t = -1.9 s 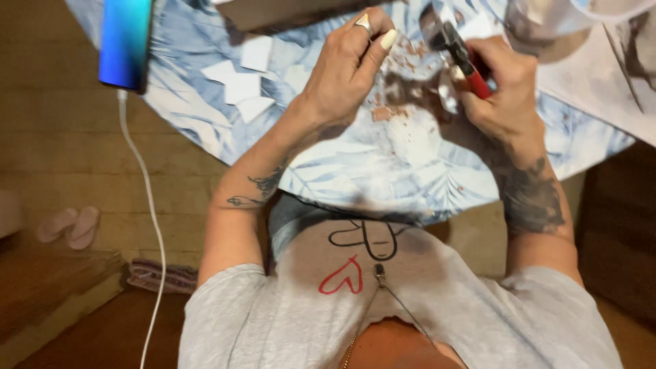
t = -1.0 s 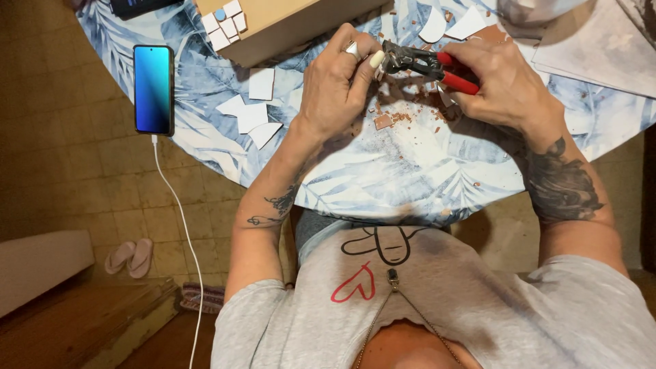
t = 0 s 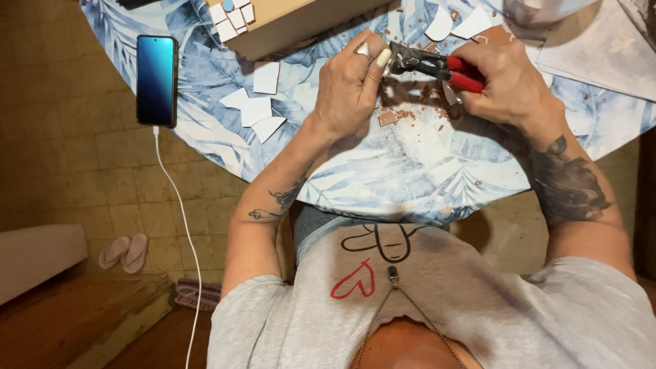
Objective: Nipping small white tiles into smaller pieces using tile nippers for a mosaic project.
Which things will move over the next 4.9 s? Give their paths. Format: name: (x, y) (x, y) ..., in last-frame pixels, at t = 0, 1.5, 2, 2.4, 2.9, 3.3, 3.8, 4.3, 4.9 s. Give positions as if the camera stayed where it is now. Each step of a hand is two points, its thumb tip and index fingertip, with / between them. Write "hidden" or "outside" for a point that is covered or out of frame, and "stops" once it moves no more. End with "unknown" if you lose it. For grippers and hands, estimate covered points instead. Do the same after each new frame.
red-handled tile nippers: (437, 66) (452, 75) (463, 62) (467, 65) (463, 52) (430, 68) stops
small white tile piece: (390, 64) (421, 69) (421, 64) (421, 68) (402, 64) (385, 61) (389, 65) stops
left hand: (382, 54)/(381, 68) (412, 73)/(412, 91) (409, 72)/(409, 87) (411, 76)/(395, 95) (379, 52)/(371, 74) (381, 47)/(367, 68) (387, 49)/(365, 73) (386, 50)/(361, 77) (388, 54)/(367, 81)
right hand: (464, 84)/(456, 75) (424, 87)/(440, 58) (429, 86)/(432, 61) (427, 83)/(431, 69) (448, 70)/(444, 62) (451, 88)/(442, 70) (459, 97)/(444, 63) (454, 96)/(441, 62) (460, 102)/(441, 68)

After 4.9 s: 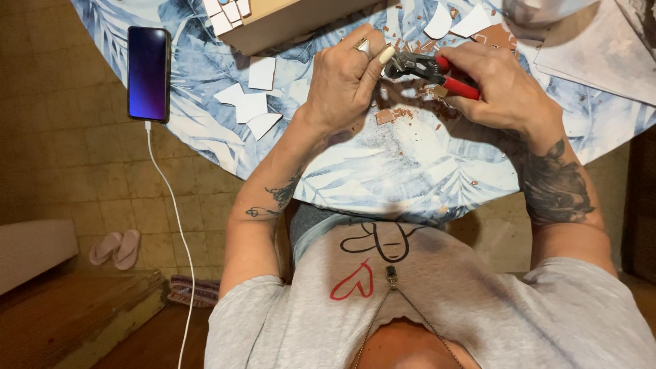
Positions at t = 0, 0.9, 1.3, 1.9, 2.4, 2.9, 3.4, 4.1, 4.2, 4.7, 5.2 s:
red-handled tile nippers: (430, 68) (436, 67) (436, 65) (435, 63) (435, 68) (436, 64) (439, 72) (422, 100) (423, 99) (453, 129) (453, 129)
small white tile piece: (391, 60) (390, 61) (387, 59) (388, 57) (388, 57) (385, 56) (390, 60) (346, 76) (340, 71) (291, 63) outside
left hand: (387, 51)/(365, 78) (383, 54)/(365, 84) (378, 53)/(360, 83) (381, 52)/(372, 64) (381, 54)/(375, 68) (377, 53)/(369, 69) (379, 57)/(372, 73) (334, 76)/(352, 81) (327, 70)/(349, 84) (279, 73)/(296, 73) (281, 84)/(286, 77)
right hand: (458, 100)/(439, 66) (459, 91)/(443, 71) (457, 87)/(447, 78) (449, 94)/(436, 51) (454, 90)/(449, 83) (449, 95)/(436, 56) (456, 94)/(458, 90) (386, 123)/(411, 70) (383, 126)/(410, 66) (290, 71)/(288, 60) outside

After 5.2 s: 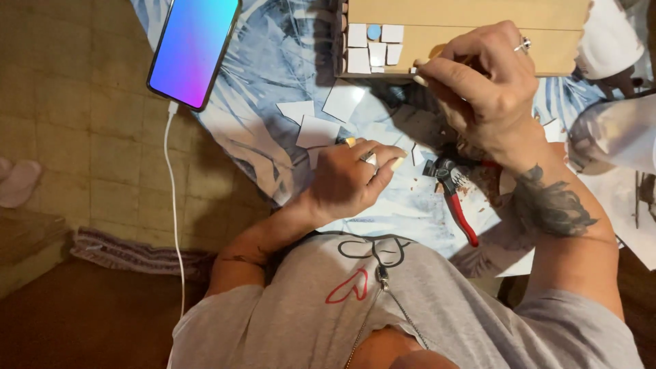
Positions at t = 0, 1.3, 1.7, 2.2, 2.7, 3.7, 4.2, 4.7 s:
small white tile piece: (413, 71) (387, 71) (387, 68) (387, 68) (388, 67) (398, 73) stops
left hand: (395, 161)/(400, 153) (392, 157)/(393, 154) (391, 156)/(389, 156) (392, 155)/(387, 155) (391, 154)/(387, 155) (389, 156)/(388, 157) (397, 164)/(380, 164) (411, 181)/(440, 173)
right hand: (421, 67)/(424, 60) (396, 68)/(400, 69) (397, 67)/(402, 65) (396, 66)/(402, 64) (396, 65)/(400, 64) (384, 67)/(420, 65) (407, 101)/(445, 72) (513, 229)/(504, 213)

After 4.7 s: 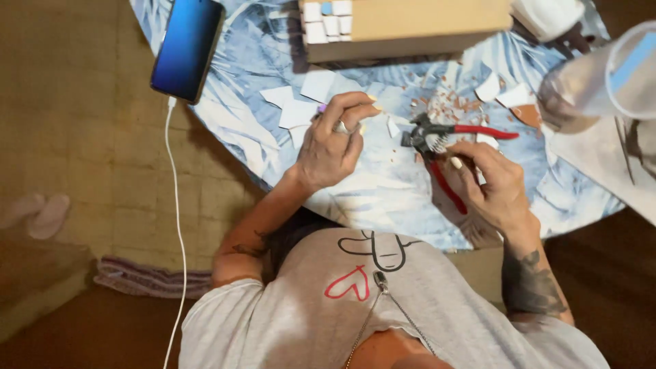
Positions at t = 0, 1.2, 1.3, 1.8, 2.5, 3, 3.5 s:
clear plastic tub of tile scraps: (605, 82) (549, 99) (533, 102) (530, 106) (537, 114) (542, 113) (551, 105)
left hand: (354, 126)/(373, 111) (560, 100)/(579, 70) (540, 93)/(532, 93) (513, 101)/(585, 70) (515, 108)/(579, 87) (509, 116)/(591, 90) (517, 107)/(589, 70)
right hand: (463, 163)/(451, 149) (565, 150)/(569, 136) (551, 155)/(563, 140) (585, 119)/(606, 99) (531, 172)/(560, 122) (543, 131)/(545, 107) (538, 144)/(569, 120)

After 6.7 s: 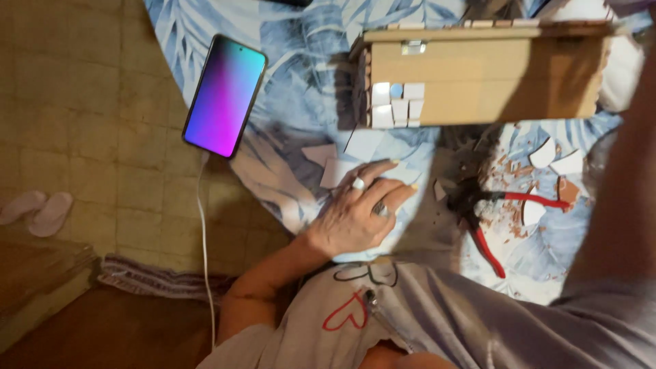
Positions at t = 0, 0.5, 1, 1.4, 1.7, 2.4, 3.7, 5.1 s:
red-handled tile nippers: (479, 208) (479, 208) (479, 208) (479, 208) (482, 217) (575, 212) (512, 211) (591, 272)
long purple tile strip: hidden (569, 130) (498, 265) (508, 264) (475, 242) (472, 255) (473, 267) hidden
left hand: (390, 201)/(411, 188) (416, 241)/(413, 213) (525, 287)/(509, 270) (491, 263)/(506, 248) (437, 239)/(466, 219) (466, 262)/(467, 236) (474, 274)/(473, 249) (521, 232)/(513, 235)

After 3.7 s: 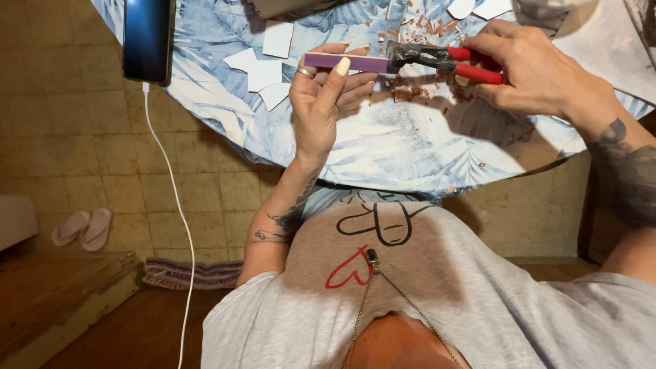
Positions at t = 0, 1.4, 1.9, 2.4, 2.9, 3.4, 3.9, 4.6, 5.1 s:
red-handled tile nippers: (439, 58) (528, 87) (565, 94) (493, 32) (467, 40) (467, 43) (439, 70) (499, 64) (468, 78)
small purple tile piece: hidden hidden hidden hidden hidden (448, 70) hidden hidden (464, 36)
left hand: (342, 65)/(344, 48) (421, 48)/(416, 56) (509, 23)/(513, 41) (429, 35)/(462, 41) (432, 33)/(454, 33) (455, 66)/(460, 78) (447, 80)/(455, 79) (457, 70)/(429, 86) (458, 30)/(437, 59)
right hand: (470, 86)/(462, 45) (487, 118)/(484, 111) (500, 116)/(509, 113) (441, 64)/(474, 62) (440, 68)/(473, 40) (442, 74)/(473, 44) (447, 79)/(476, 53) (504, 85)/(498, 65) (485, 110)/(490, 82)

